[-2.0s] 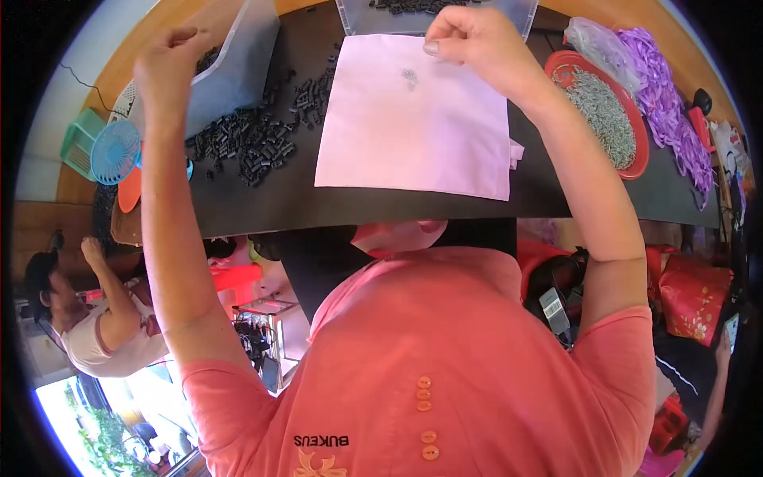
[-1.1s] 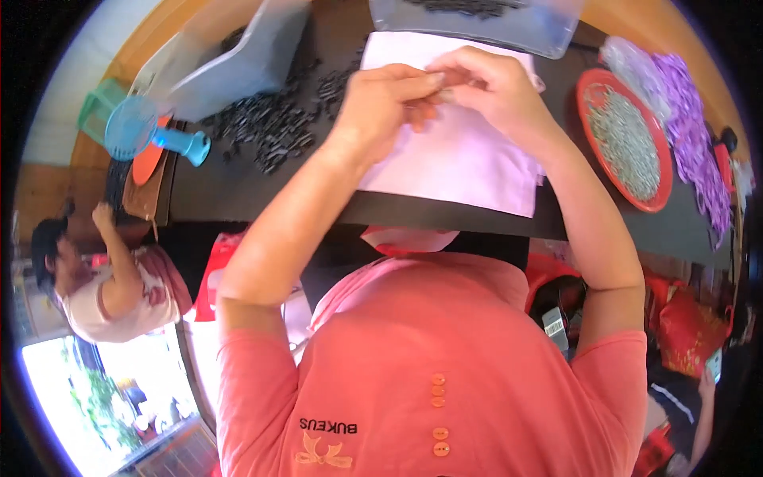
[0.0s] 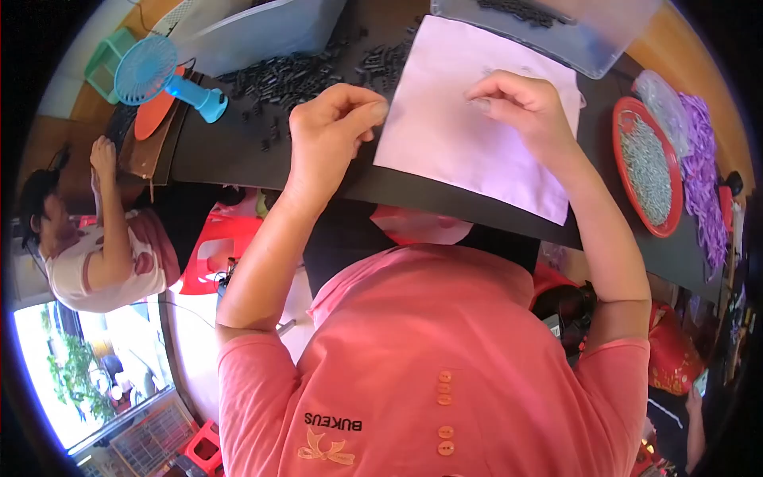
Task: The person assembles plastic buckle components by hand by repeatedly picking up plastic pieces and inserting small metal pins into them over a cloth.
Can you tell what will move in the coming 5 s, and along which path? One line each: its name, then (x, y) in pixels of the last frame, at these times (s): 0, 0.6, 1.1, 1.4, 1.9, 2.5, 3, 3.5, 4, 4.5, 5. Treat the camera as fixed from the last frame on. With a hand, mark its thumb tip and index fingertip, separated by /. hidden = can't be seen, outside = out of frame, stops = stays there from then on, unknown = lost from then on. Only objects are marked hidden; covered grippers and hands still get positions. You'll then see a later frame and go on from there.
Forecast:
small black plastic buckle piece: hidden (474, 83) (476, 97) (478, 99) (474, 97) hidden hidden (523, 173) (522, 183) (521, 199) (521, 192)
left hand: (380, 110)/(378, 104) (478, 91)/(467, 67) (480, 105)/(475, 75) (479, 107)/(476, 75) (464, 94)/(459, 68) (485, 105)/(483, 106) (507, 148)/(508, 142) (515, 187)/(521, 178) (515, 196)/(521, 184) (512, 212)/(517, 202) (512, 199)/(518, 191)
right hand: (490, 107)/(476, 99) (492, 94)/(486, 92) (491, 94)/(484, 90) (491, 98)/(486, 92) (484, 105)/(473, 89) (498, 104)/(488, 95) (418, 57)/(410, 52) (359, 87)/(354, 80) (355, 98)/(345, 87) (345, 82)/(339, 77) (392, 64)/(388, 57)

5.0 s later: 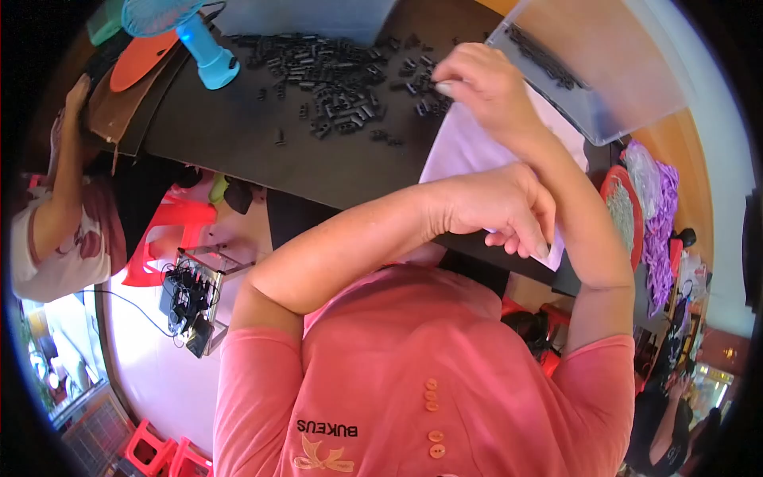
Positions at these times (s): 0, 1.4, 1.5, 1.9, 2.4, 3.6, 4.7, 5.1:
small black plastic buckle piece: (550, 248) (511, 142) (512, 143) (520, 153) (521, 162) (518, 140) (516, 137) (524, 150)
small black plastic buckle piece: hidden (519, 141) (520, 143) (532, 154) (537, 158) (519, 137) (519, 135) (527, 147)
left hand: (545, 254)/(545, 246) (511, 150)/(507, 146) (511, 150)/(507, 148) (518, 157)/(513, 156) (518, 159)/(516, 160) (512, 139)/(512, 145) (511, 139)/(509, 142) (520, 140)/(520, 148)
right hand: (448, 90)/(448, 81) (533, 150)/(521, 137) (533, 152)/(522, 138) (544, 160)/(539, 154) (546, 166)/(540, 157) (527, 143)/(517, 137) (514, 154)/(522, 136) (518, 156)/(536, 148)

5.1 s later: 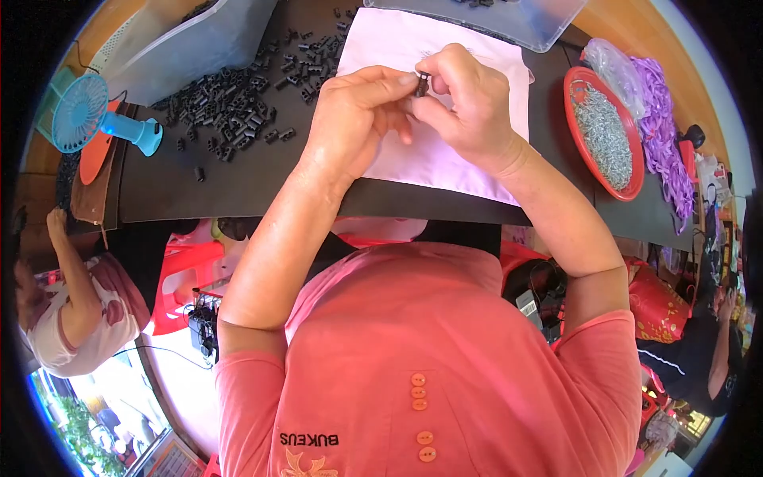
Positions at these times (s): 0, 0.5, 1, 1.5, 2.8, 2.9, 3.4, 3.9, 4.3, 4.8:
small black plastic buckle piece: (421, 86) (391, 70) hidden hidden hidden hidden hidden hidden hidden hidden
small black plastic buckle piece: (423, 81) (392, 69) hidden hidden hidden hidden hidden hidden hidden hidden
left hand: (408, 77)/(417, 86) (391, 71)/(393, 77) (277, 17)/(272, 10) (394, 113)/(390, 109) (413, 76)/(418, 86) (409, 92)/(409, 102) (248, 170)/(242, 164) (212, 168)/(206, 158) (220, 152)/(213, 145) (242, 163)/(231, 159)
right hand: (422, 95)/(432, 77) (413, 88)/(421, 63) (443, 56)/(442, 52) (443, 67)/(438, 61) (439, 80)/(430, 74) (433, 89)/(427, 83) (424, 115)/(416, 107) stops

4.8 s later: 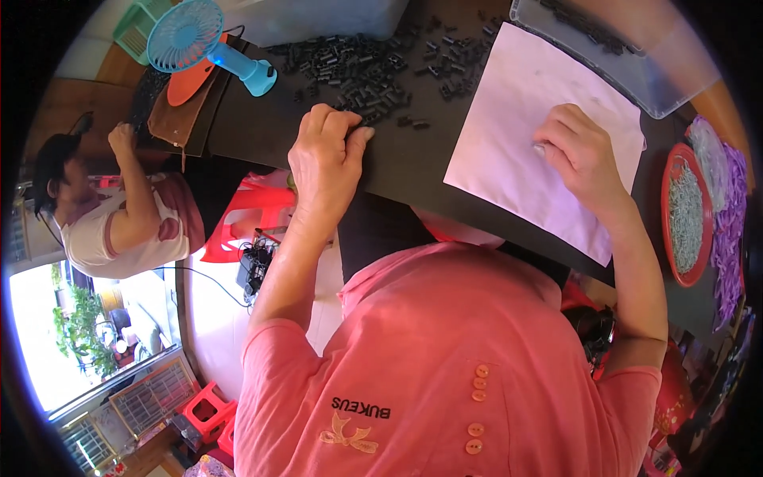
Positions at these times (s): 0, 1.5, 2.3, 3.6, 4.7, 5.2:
small black plastic buckle piece: hidden (532, 123) (547, 158) (527, 117) (545, 125) (544, 116)
small black plastic buckle piece: hidden hidden hidden (530, 88) (554, 114) (564, 108)
left hand: (364, 133)/(355, 125) (531, 127)/(532, 123) (541, 165)/(541, 155) (524, 124)/(527, 121) (537, 119)/(539, 122) (533, 109)/(538, 108)
right hand: (552, 148)/(548, 143) (559, 143)/(551, 125) (421, 35)/(417, 25) (536, 89)/(530, 74) (562, 121)/(561, 112) (569, 119)/(566, 109)

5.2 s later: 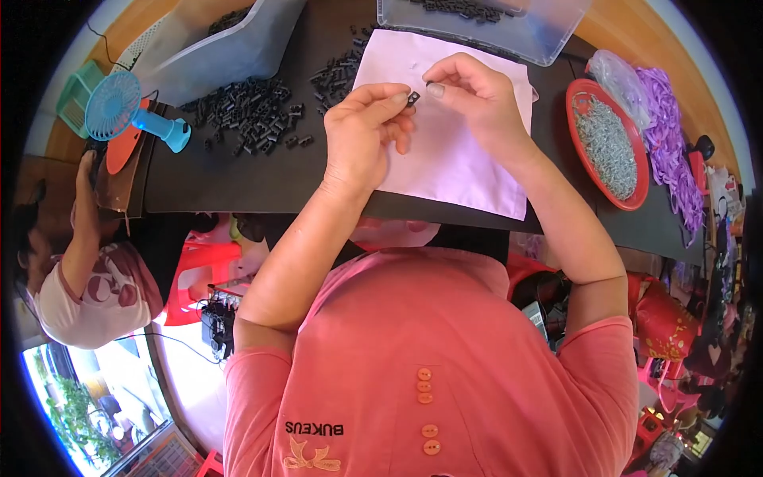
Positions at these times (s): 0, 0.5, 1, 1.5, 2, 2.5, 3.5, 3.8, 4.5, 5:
small black plastic buckle piece: (429, 83) (422, 87) (425, 86) (425, 92) (421, 96) (424, 102) (420, 106) (420, 105) (420, 103) hidden
left hand: (400, 95)/(407, 93) (411, 103)/(418, 100) (419, 109)/(419, 103) (419, 111)/(421, 105) (419, 106)/(422, 105) (421, 114)/(422, 106) (419, 115)/(418, 109) (419, 119)/(418, 114) (414, 108)/(418, 108) (426, 111)/(429, 119)
right hand: (436, 91)/(431, 84) (429, 93)/(425, 87) (431, 88)/(424, 81) (430, 93)/(421, 85) (426, 97)/(420, 88) (439, 101)/(427, 94) (434, 106)/(427, 97) (435, 107)/(429, 97) (424, 120)/(426, 101) (432, 123)/(442, 114)

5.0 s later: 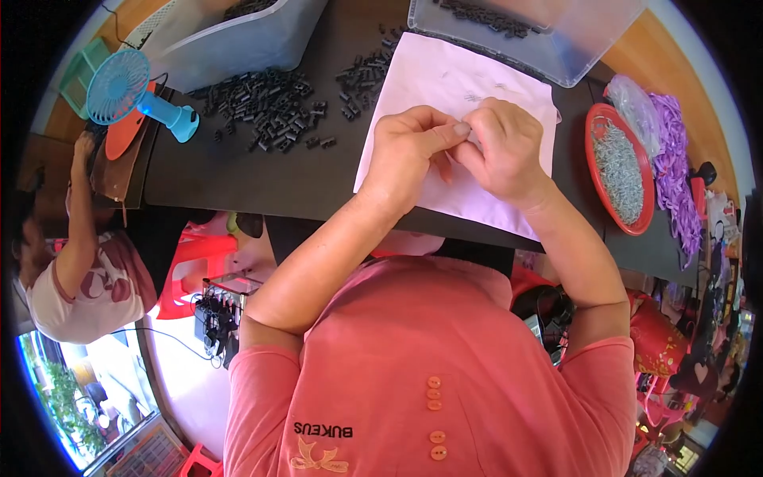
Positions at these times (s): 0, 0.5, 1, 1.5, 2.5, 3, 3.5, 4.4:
small black plastic buckle piece: hidden hidden hidden hidden (459, 118) (437, 99) (456, 117) (459, 121)
small metal pin: hidden hidden hidden hidden hidden (451, 107) (463, 117) (474, 128)
left hand: (461, 125)/(462, 134) outside (373, 38)/(371, 31) (382, 35)/(382, 29) (456, 125)/(453, 116) (440, 105)/(443, 100) (460, 131)/(453, 120) (458, 132)/(459, 121)
right hand: (463, 137)/(476, 130) (484, 91)/(483, 89) (450, 82)/(454, 77) (473, 113)/(473, 105) (475, 108)/(469, 106) (466, 112)/(458, 105) (475, 112)/(461, 98) (489, 116)/(468, 94)

